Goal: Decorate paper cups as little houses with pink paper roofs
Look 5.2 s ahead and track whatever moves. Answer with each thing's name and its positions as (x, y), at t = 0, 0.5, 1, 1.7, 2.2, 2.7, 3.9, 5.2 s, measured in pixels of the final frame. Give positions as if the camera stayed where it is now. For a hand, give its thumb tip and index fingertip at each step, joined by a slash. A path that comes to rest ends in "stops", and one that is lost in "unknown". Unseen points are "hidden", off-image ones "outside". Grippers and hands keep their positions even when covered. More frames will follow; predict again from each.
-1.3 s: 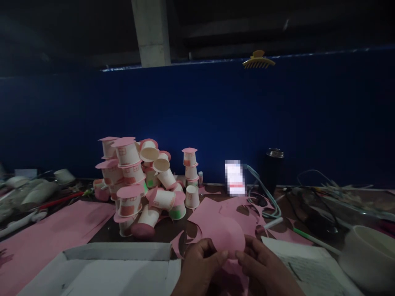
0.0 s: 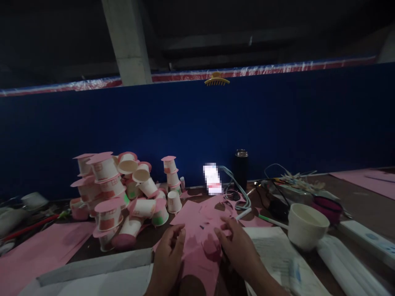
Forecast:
small white paper cup: (174, 201) (174, 201) (174, 201) (174, 201) (177, 205) (200, 207) (202, 247) (204, 248)
glue tube: (295, 276) (295, 276) (295, 276) (215, 193) (224, 197) hidden (223, 210) (213, 220)
left hand: (183, 231)/(184, 225) (181, 232)/(183, 225) (186, 238)/(190, 231) (181, 228)/(184, 222) (180, 197)/(173, 190) (204, 206)/(192, 184) (207, 266)/(193, 224) (209, 263)/(204, 243)
right hand: (218, 227)/(220, 217) (265, 229)/(266, 222) (284, 254)/(290, 250) (214, 189)/(213, 193) (225, 192)/(221, 195) unknown

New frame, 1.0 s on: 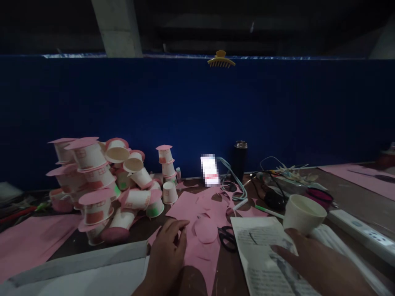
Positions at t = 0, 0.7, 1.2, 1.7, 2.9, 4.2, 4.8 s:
small white paper cup: (170, 192) (170, 192) (173, 197) (200, 199) (200, 238) stops
glue tube: (290, 272) (216, 184) (225, 188) hidden (225, 202) (215, 213) (216, 215)
left hand: (184, 231)/(188, 223) (179, 221)/(181, 215) (177, 189)/(169, 181) (205, 198)/(192, 175) (206, 257)/(191, 216) (208, 254)/(202, 235) (207, 252)/(202, 232)
right hand: (280, 242)/(285, 237) (214, 180)/(212, 184) (225, 184)/(220, 186) unknown

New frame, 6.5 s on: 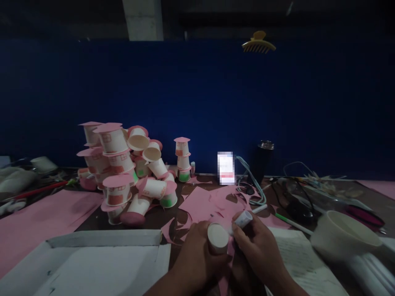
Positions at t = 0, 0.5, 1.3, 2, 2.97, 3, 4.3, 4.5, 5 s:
left hand: (226, 254)/(218, 233) (225, 256)/(219, 235) (228, 258)/(215, 237) (228, 257)/(218, 237) (229, 262)/(218, 237) (229, 262)/(217, 236) (220, 253)/(219, 222) (224, 254)/(221, 225) (227, 260)/(219, 225)
right hand: (233, 221)/(234, 222) (230, 226)/(235, 233) (228, 218)/(233, 226) (230, 222)/(235, 226) (234, 217)/(231, 207) (234, 216)/(231, 206) (238, 214)/(236, 213) (232, 218)/(232, 216) (234, 219)/(233, 217)

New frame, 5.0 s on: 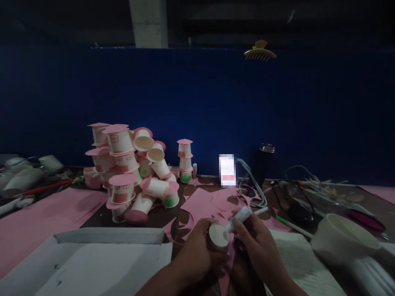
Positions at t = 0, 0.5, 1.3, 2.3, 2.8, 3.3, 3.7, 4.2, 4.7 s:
glue tube: (239, 219) (235, 218) (254, 217) (237, 218) (242, 216) (241, 216) (239, 215) (238, 214) (234, 215)
left hand: (228, 260)/(220, 226) (226, 258)/(220, 228) (226, 257)/(223, 229) (229, 264)/(221, 236) (229, 261)/(221, 237) (227, 260)/(220, 236) stops
right hand: (235, 219)/(233, 218) (232, 217)/(229, 219) (248, 214)/(247, 214) (232, 217)/(234, 220) (240, 219)/(239, 218) unknown

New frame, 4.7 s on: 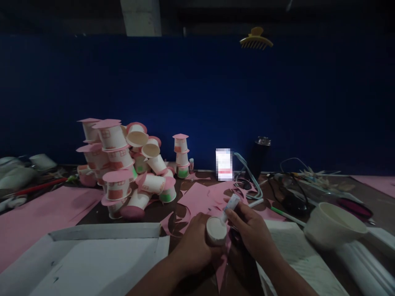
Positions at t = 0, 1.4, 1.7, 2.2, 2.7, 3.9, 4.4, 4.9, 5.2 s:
small white paper cup: (216, 232) (216, 232) (217, 232) (216, 231) (216, 230) (214, 229) (213, 227) (212, 222) (208, 218)
glue tube: (230, 207) (234, 208) (230, 209) (237, 206) (232, 211) (235, 215) (235, 214) (233, 218) (231, 219)
left hand: (224, 250)/(216, 225) (223, 252)/(219, 229) (226, 253)/(222, 223) (223, 251)/(223, 225) (222, 249)/(218, 226) (218, 248)/(217, 222) (221, 248)/(214, 216) (220, 233)/(215, 215) (215, 230)/(211, 210)
right hand: (227, 207)/(224, 202) (228, 210)/(230, 210) (225, 212)/(227, 208) (231, 205)/(229, 202) (227, 214)/(225, 210) (227, 214)/(228, 210) (227, 214)/(228, 209) (227, 218)/(225, 210) (227, 217)/(224, 209)

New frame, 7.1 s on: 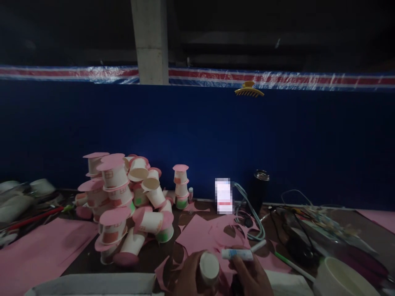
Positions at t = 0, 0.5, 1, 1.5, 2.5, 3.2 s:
left hand: (210, 291)/(206, 253) (217, 281)/(208, 249) (217, 294)/(210, 253) (220, 293)/(215, 257) (214, 295)/(213, 257) outside/(214, 259)

